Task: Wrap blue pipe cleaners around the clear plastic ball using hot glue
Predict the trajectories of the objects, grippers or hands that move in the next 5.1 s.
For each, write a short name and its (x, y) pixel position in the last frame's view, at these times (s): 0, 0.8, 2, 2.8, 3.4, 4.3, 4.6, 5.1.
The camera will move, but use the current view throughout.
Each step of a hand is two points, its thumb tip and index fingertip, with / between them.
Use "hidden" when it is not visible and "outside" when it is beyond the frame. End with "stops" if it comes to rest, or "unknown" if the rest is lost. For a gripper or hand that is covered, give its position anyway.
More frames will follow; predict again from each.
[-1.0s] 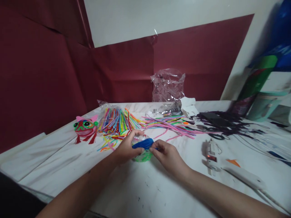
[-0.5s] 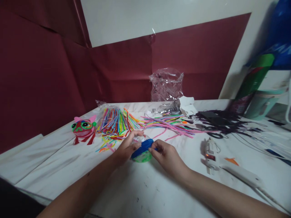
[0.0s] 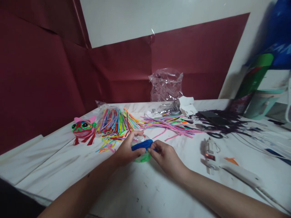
clear plastic ball wrapped in blue and green pipe cleaners: (142, 148) (142, 149) (141, 149) (140, 148) (146, 148) (150, 147) stops
left hand: (145, 149)/(142, 135) (145, 149)/(142, 136) (144, 151)/(141, 137) (144, 150)/(139, 135) (148, 148)/(143, 135) (141, 133)/(142, 133) (136, 128)/(137, 133) (134, 126)/(133, 132)
right hand: (150, 149)/(151, 153) (150, 150)/(153, 154) (148, 150)/(152, 152) (152, 149)/(155, 150) (154, 147)/(156, 145) (159, 141)/(154, 137) (159, 142)/(155, 135) (161, 138)/(158, 133)

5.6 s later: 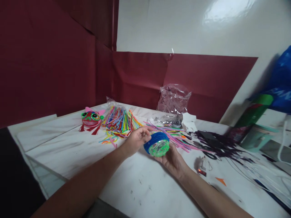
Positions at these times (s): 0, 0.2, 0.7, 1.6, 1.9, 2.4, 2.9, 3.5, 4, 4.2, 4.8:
left hand: (151, 134)/(149, 136) (147, 130)/(147, 137) (154, 140)/(154, 134) (154, 152)/(154, 136) (153, 150)/(154, 136) (152, 149)/(152, 135) (154, 150)/(152, 136) (153, 151)/(154, 135) (156, 152)/(154, 136) (156, 151)/(154, 135) (153, 149)/(151, 135)
right hand: (165, 139)/(158, 140) (165, 140)/(158, 141) (162, 143)/(160, 140) (159, 148)/(160, 141) (158, 148)/(160, 140) (160, 150)/(158, 149) (161, 148)/(159, 150) (162, 148)/(161, 151) (160, 149)/(159, 151) (160, 149)/(158, 151) (175, 138)/(173, 136)

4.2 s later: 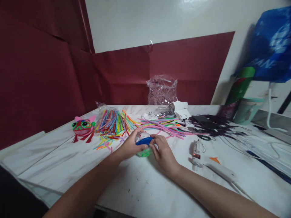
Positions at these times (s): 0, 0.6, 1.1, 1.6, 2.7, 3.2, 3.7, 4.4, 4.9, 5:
white hot glue gun: (206, 161) (206, 161) (202, 157) (207, 152) (174, 162) stops
left hand: (148, 146)/(145, 132) (145, 145)/(142, 132) (144, 142)/(141, 130) (144, 146)/(142, 131) (146, 150)/(144, 132) stops
right hand: (151, 144)/(150, 147) (163, 130)/(160, 128) (208, 161)/(211, 162) (202, 160)/(198, 158) (173, 172)/(173, 173) (173, 171)/(175, 174) (174, 170)/(175, 173) stops

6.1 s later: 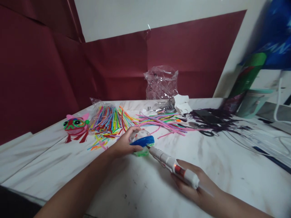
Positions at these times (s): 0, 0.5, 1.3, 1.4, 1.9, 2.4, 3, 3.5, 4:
white hot glue gun: (175, 167) (178, 165) (179, 163) (178, 163) (195, 152) (206, 154) (208, 158) stops
right hand: (173, 177)/(174, 179) (175, 174)/(180, 181) (175, 173)/(178, 178) (175, 174)/(178, 178) (207, 160)/(200, 157) (211, 160)/(207, 154) (145, 146)/(149, 136) stops

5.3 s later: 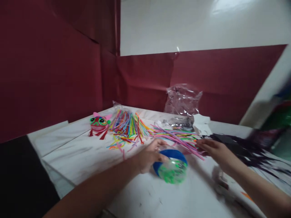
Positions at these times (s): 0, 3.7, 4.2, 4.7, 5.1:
clear plastic ball wrapped in blue and green pipe cleaners: (170, 165) hidden hidden (144, 163) (147, 158)
blue pipe cleaner: hidden hidden hidden (134, 129) (167, 137)
right hand: (194, 145)/(194, 146) (127, 127)/(127, 124) (127, 128)/(127, 130) (141, 117)/(143, 123) (175, 133)/(176, 136)

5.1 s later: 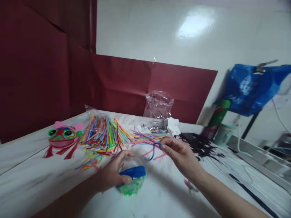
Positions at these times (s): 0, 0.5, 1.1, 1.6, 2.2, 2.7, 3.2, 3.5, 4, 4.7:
clear plastic ball wrapped in blue and green pipe cleaners: (132, 175) (140, 176) (139, 177) (139, 178) (138, 177) (139, 178) (139, 177) (137, 176) stops
blue pipe cleaner: (153, 150) (196, 178) (192, 187) (192, 186) (190, 187) (192, 189) (187, 187) (185, 185) (181, 178) (175, 174)
left hand: (132, 180)/(133, 157) (144, 183)/(138, 158) (142, 184)/(137, 160) (140, 185)/(138, 160) (140, 183)/(137, 160) (140, 185)/(137, 161) (143, 182)/(137, 160) (141, 176)/(134, 158) (139, 173)/(134, 158) (139, 169)/(134, 159)
right hand: (161, 145)/(161, 147) (152, 181)/(151, 187) (150, 178)/(148, 184) (150, 180)/(148, 186) (152, 180)/(151, 185) (151, 179)/(150, 187) (151, 179)/(150, 186) (153, 179)/(149, 175) (150, 183)/(143, 174) (147, 186)/(143, 173)

